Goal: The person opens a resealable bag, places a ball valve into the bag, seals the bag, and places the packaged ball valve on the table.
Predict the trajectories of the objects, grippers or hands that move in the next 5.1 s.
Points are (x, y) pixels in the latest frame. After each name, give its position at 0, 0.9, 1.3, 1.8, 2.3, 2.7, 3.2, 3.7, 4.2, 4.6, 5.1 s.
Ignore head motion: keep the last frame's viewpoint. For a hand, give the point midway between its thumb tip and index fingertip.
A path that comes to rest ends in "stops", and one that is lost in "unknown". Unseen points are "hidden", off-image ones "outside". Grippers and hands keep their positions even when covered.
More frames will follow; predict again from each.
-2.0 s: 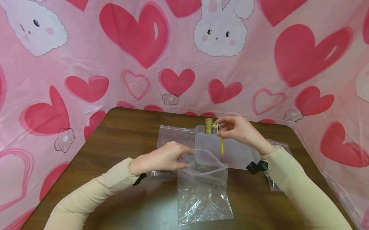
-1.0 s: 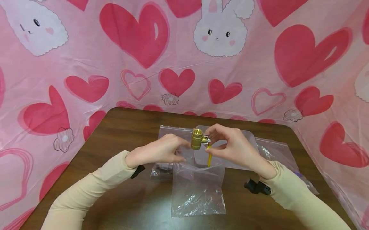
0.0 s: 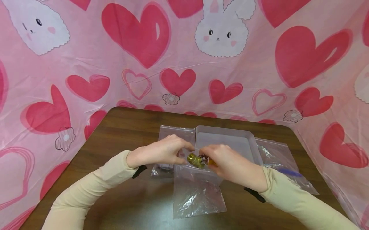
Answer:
brass ball valve with yellow handle: (201, 161) (197, 166) (197, 169) (203, 182) (207, 184) (208, 184) (208, 184) (204, 189) (203, 188) (204, 185) (203, 184)
clear resealable plastic bag: (198, 186) (195, 185) (198, 187) (196, 184) (197, 182) (198, 182) (199, 182) (200, 173) (200, 168) stops
left hand: (190, 159) (189, 156) (188, 156) (188, 158) (190, 158) (191, 157) (190, 162) (189, 148) (182, 144) stops
right hand: (205, 163) (203, 166) (204, 169) (209, 176) (212, 173) (225, 171) (232, 168) (237, 163) (240, 159) (239, 158) (236, 151)

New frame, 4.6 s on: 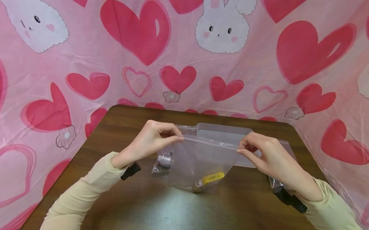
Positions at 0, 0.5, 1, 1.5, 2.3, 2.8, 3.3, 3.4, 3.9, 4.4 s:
left hand: (182, 142) (185, 142) (184, 141) (189, 141) (195, 144) (202, 147) (202, 150) (201, 150) (192, 148) (189, 147)
right hand: (240, 155) (236, 148) (233, 149) (226, 149) (217, 149) (213, 151) (209, 153) (211, 153) (219, 153) (236, 159)

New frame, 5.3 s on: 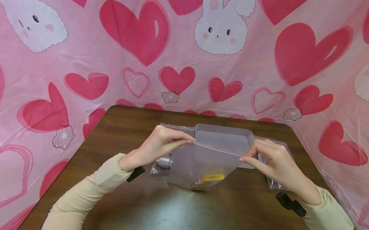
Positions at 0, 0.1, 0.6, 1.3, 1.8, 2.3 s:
brass ball valve with yellow handle: (203, 181) (203, 181) (201, 181) (205, 184) (220, 197) hidden
clear resealable plastic bag: (202, 166) (201, 166) (201, 166) (204, 163) (210, 171) hidden
left hand: (192, 147) (192, 147) (193, 148) (191, 136) (194, 136) unknown
right hand: (247, 164) (246, 163) (226, 171) (218, 178) (231, 182) unknown

